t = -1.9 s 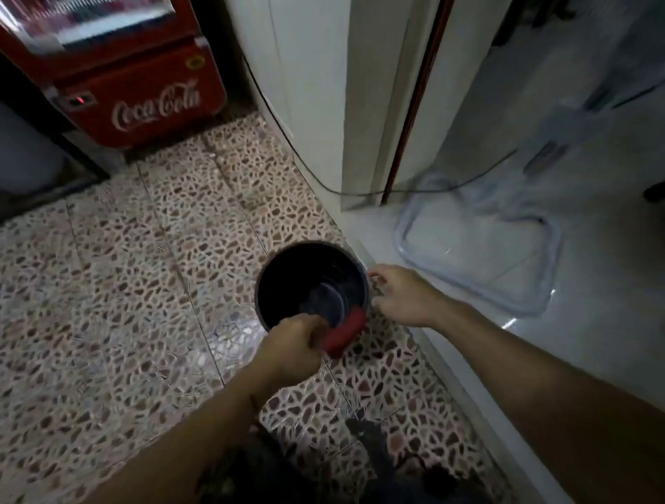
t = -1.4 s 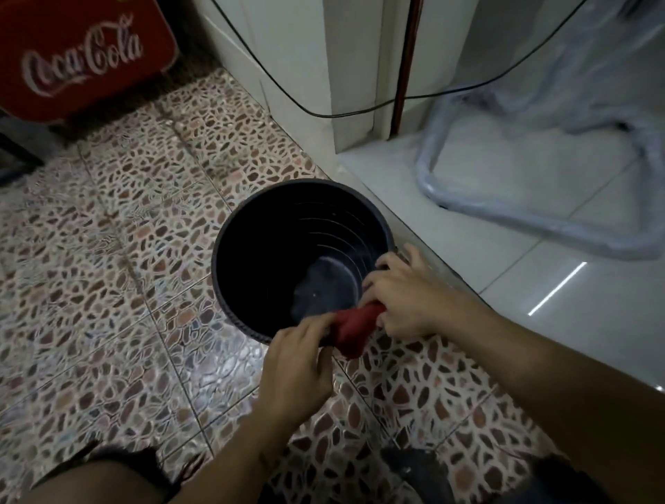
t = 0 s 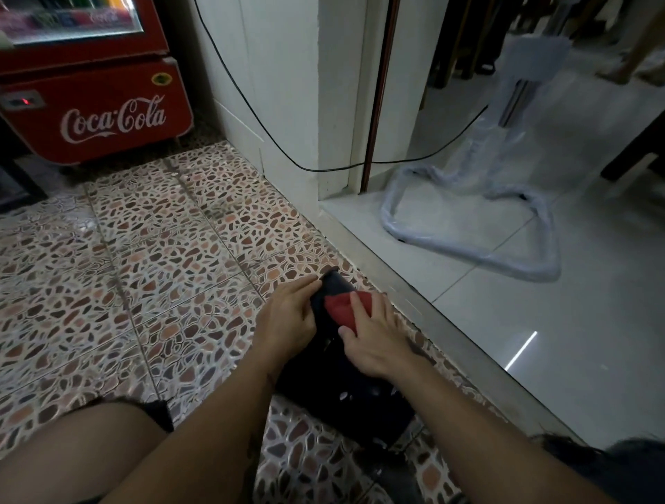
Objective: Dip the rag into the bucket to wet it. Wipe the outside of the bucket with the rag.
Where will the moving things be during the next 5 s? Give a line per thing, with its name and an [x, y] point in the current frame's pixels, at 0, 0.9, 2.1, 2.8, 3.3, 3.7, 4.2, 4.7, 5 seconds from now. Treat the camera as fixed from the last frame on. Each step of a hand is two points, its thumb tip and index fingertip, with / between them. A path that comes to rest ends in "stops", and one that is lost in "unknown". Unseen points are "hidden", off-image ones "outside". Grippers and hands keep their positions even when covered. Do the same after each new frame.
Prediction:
black plastic bucket: [341, 372] [352, 373] [349, 391] [352, 372] [345, 373] [342, 371] [347, 373] [347, 369] [344, 359]
red rag: [347, 310] [351, 303] [369, 344] [361, 338] [411, 330] [377, 343] [360, 331] [393, 332] [347, 326]
left hand: [304, 303]/[317, 279] [311, 299]/[325, 273] [310, 298]/[314, 296] [307, 326]/[313, 299] [296, 308]/[295, 288] [297, 299]/[297, 282] [298, 300]/[302, 285] [300, 316]/[298, 296] [299, 291]/[302, 277]
right hand: [340, 326]/[352, 292] [347, 314]/[339, 286] [352, 363]/[348, 323] [350, 360]/[350, 320] [406, 340]/[415, 317] [354, 369]/[361, 325] [343, 354]/[343, 312] [375, 337]/[379, 308] [324, 350]/[326, 307]

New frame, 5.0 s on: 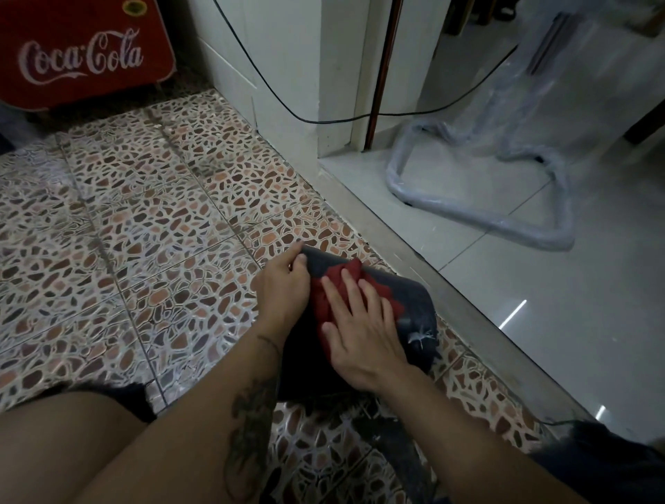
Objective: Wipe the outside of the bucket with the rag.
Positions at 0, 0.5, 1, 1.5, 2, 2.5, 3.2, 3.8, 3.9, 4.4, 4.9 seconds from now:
black plastic bucket: [345, 327] [344, 326] [356, 320] [347, 318] [346, 312] [343, 307] [347, 309] [349, 299] [341, 314] [344, 330] [340, 330]
red rag: [351, 294] [333, 255] [411, 310] [381, 304] [350, 284] [388, 278] [394, 286] [403, 273] [378, 278] [398, 283] [379, 297]
left hand: [297, 255]/[301, 241] [296, 260]/[301, 243] [307, 251]/[310, 237] [299, 285]/[286, 250] [295, 281]/[284, 244] [295, 276]/[283, 242] [300, 264]/[285, 231] [311, 291]/[294, 253] [299, 275]/[286, 246] [284, 277]/[273, 251] [282, 259]/[274, 240]
right hand: [326, 320]/[328, 274] [339, 255]/[330, 261] [395, 322]/[408, 285] [362, 324]/[374, 282] [331, 310]/[330, 265] [364, 285]/[372, 254] [365, 301]/[371, 263] [386, 289]/[393, 255] [359, 294]/[362, 255] [388, 298]/[399, 271] [359, 324]/[366, 282]

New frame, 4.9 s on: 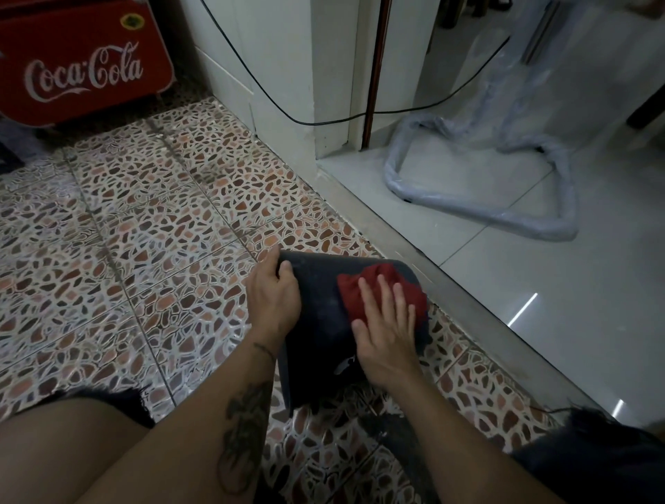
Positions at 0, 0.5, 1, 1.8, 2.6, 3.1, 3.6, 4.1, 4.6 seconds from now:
black plastic bucket: [341, 327] [342, 320] [343, 326] [352, 322] [352, 310] [351, 351] [355, 351] [342, 345] [338, 336]
red rag: [378, 294] [339, 299] [321, 251] [345, 283] [395, 266] [352, 304] [407, 281] [354, 309] [357, 306]
left hand: [281, 260]/[273, 242] [277, 254]/[282, 238] [287, 267]/[291, 250] [286, 259]/[290, 245] [312, 264]/[296, 239] [282, 276]/[284, 267] [305, 300]/[278, 269] [275, 289]/[261, 268] [269, 276]/[257, 258]
right hand: [360, 321]/[365, 280] [327, 327]/[318, 284] [312, 253]/[308, 248] [327, 307]/[322, 268] [374, 272]/[379, 247] [327, 334]/[330, 289] [397, 294]/[406, 270] [354, 331]/[344, 294] [345, 328]/[341, 287]

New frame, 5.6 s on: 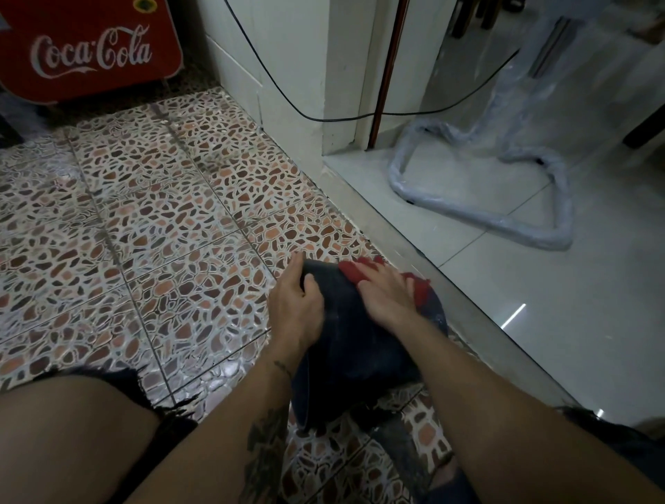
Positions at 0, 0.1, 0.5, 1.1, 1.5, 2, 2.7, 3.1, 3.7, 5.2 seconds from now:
black plastic bucket: [359, 343] [359, 340] [361, 341] [369, 336] [353, 348] [346, 350] [353, 351] [356, 345] [362, 335] [362, 330]
red rag: [380, 277] [356, 282] [400, 280] [418, 288] [362, 315] [321, 256] [332, 285] [354, 297] [416, 305] [405, 284]
left hand: [306, 272]/[297, 250] [305, 269]/[296, 251] [309, 269]/[303, 251] [322, 292]/[314, 260] [306, 269]/[306, 251] [300, 278]/[305, 258] [303, 278]/[307, 257] [309, 261]/[316, 247] [316, 279]/[313, 246] [326, 289]/[314, 250]
right hand: [363, 279]/[354, 257] [345, 296]/[334, 268] [373, 278]/[366, 257] [405, 296]/[407, 270] [342, 345]/[336, 301] [333, 258]/[329, 258] [330, 284]/[318, 264] [337, 322]/[336, 280] [373, 308]/[390, 279] [405, 301]/[410, 272]

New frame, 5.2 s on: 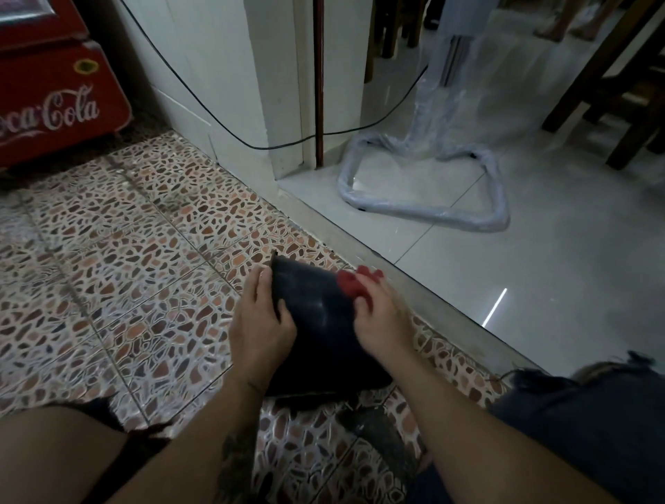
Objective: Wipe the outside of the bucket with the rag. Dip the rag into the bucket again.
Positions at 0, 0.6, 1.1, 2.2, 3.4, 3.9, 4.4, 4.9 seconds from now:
black plastic bucket: [322, 330] [315, 342] [322, 327] [322, 320] [309, 310] [266, 272] stops
red rag: [356, 283] [325, 301] [343, 289] [343, 292] [379, 299] [369, 320] [348, 316] [358, 321]
left hand: [283, 299]/[267, 265] [270, 284]/[267, 259] [272, 297]/[269, 263] [272, 274]/[272, 249] [287, 252]/[299, 225] [300, 310]/[324, 284] [336, 310]/[340, 300] [333, 321]/[339, 280]
right hand: [358, 297]/[360, 271] [309, 323]/[311, 289] [322, 303]/[323, 271] [325, 306]/[329, 272] [379, 283]/[372, 274] [369, 316]/[361, 291] [346, 299]/[350, 288] [346, 308]/[343, 301]

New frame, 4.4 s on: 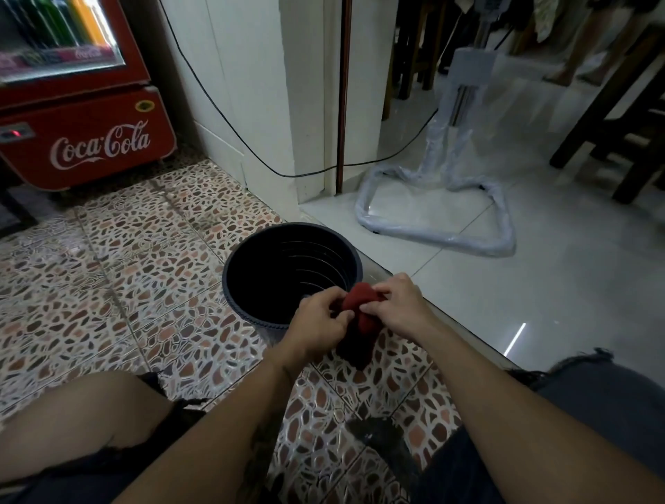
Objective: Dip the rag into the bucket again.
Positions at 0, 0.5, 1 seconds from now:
left hand: [350, 314]/[354, 305] [347, 322]/[354, 288] [339, 288]/[336, 283]
right hand: [360, 305]/[363, 297] [359, 311]/[357, 304] [375, 300]/[375, 301]

